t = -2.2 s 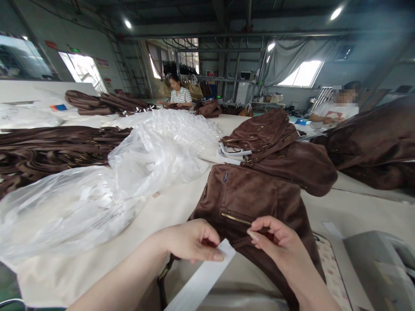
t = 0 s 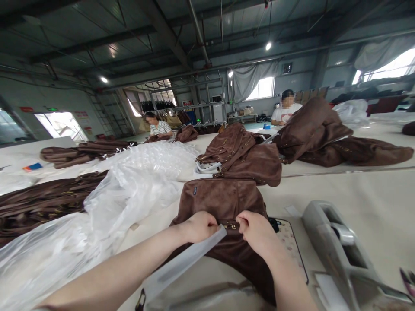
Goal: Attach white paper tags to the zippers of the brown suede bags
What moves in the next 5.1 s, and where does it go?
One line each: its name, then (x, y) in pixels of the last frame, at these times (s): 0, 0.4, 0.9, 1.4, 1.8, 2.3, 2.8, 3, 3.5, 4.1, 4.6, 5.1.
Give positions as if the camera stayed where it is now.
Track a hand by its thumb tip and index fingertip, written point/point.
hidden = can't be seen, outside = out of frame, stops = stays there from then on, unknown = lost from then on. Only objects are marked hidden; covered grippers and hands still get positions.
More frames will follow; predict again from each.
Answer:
brown suede bag: (220, 212) (221, 211) (222, 211) (219, 211) (218, 211) (215, 210) (212, 210) (212, 211) (206, 216) (206, 214) (206, 214) (207, 218)
white paper strip: (185, 261) (196, 245) (201, 243) (206, 257) (230, 226) (228, 224) (225, 224) (191, 277) (187, 261) (185, 260) (183, 262) (184, 284)
left hand: (221, 228)/(212, 239) (227, 223)/(217, 234) (225, 223)/(217, 234) (226, 225)/(223, 235) (227, 224)/(227, 230) (224, 227)/(225, 230) (217, 237)/(225, 229) (216, 231)/(221, 237) (217, 235)/(215, 242) (217, 233)/(214, 242) (219, 232)/(215, 242) (218, 240)/(215, 250)
right hand: (241, 219)/(237, 226) (243, 221)/(239, 229) (241, 223)/(240, 233) (237, 231)/(234, 237) (229, 231)/(230, 242) (230, 227)/(228, 237) (225, 226)/(225, 237) (225, 231)/(219, 238) (238, 227)/(233, 230) (380, 273)/(377, 280) outside unknown

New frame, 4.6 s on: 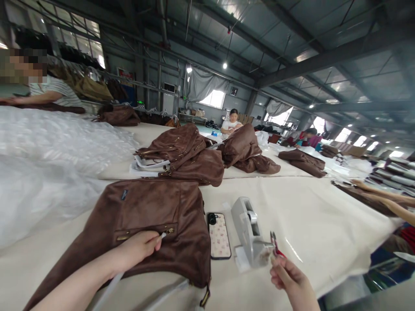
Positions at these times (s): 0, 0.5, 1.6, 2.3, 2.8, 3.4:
white paper strip: (110, 288) outside (112, 307) outside (164, 247) outside
left hand: (165, 238)/(157, 250) (162, 246)/(157, 258) (159, 237)/(153, 255) (159, 245)/(160, 260) (149, 267)/(161, 251) (160, 244)/(152, 260)

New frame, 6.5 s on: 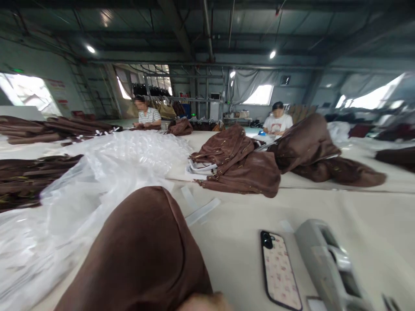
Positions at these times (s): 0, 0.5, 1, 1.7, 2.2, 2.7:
brown suede bag: hidden (201, 227) (322, 117) (301, 142) stops

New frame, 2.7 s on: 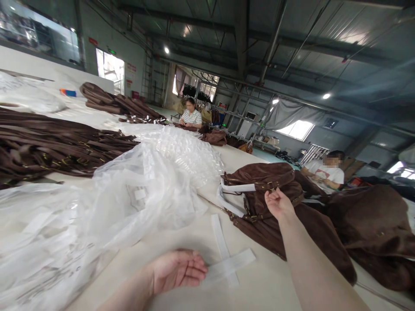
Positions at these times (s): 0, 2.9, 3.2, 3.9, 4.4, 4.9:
brown suede bag: (263, 186) outside outside outside (287, 302) (290, 293)
left hand: (198, 257)/(202, 265) outside outside outside (202, 282)/(198, 276) (190, 259)/(182, 259)

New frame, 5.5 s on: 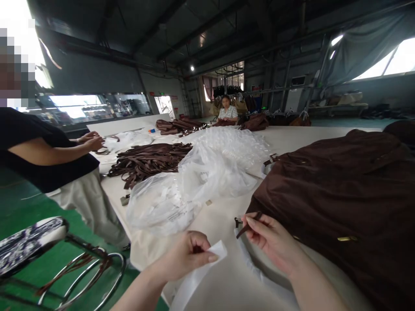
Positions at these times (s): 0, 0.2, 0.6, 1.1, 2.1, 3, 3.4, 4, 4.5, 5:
brown suede bag: (331, 212) (336, 212) (339, 211) (347, 212) (351, 215) (355, 216) (356, 215) (352, 217) (352, 215) (355, 216)
white paper strip: (195, 278) (198, 276) (199, 276) (204, 274) (207, 281) (214, 271) (228, 272) (232, 282) (226, 271) (227, 268)
left hand: (218, 257)/(206, 263) (222, 257)/(209, 263) (221, 253)/(209, 262) (222, 253)/(211, 260) (229, 249)/(215, 265) (236, 240)/(226, 256) (237, 253)/(227, 261) (241, 257)/(232, 266) (243, 241)/(239, 249) (243, 238)/(236, 244)
right hand: (249, 221)/(245, 220) (240, 225)/(237, 225) (236, 221)/(235, 223) (230, 225)/(230, 228) (241, 225)/(251, 250) (253, 240)/(242, 228) (253, 233)/(251, 235) (254, 225)/(259, 235) (253, 224)/(259, 232) (249, 225)/(253, 232)

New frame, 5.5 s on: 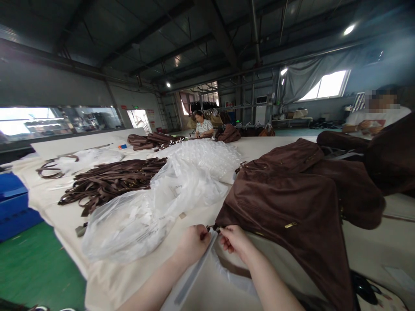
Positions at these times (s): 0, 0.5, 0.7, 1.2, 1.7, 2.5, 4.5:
white paper strip: (195, 272) (196, 270) (196, 271) (195, 273) (197, 270) (220, 227) hidden
left hand: (207, 235)/(206, 244) (212, 230)/(214, 237) (214, 229)/(215, 236) (217, 230)/(213, 242) (216, 231)/(213, 241) (217, 237)/(222, 233) unknown

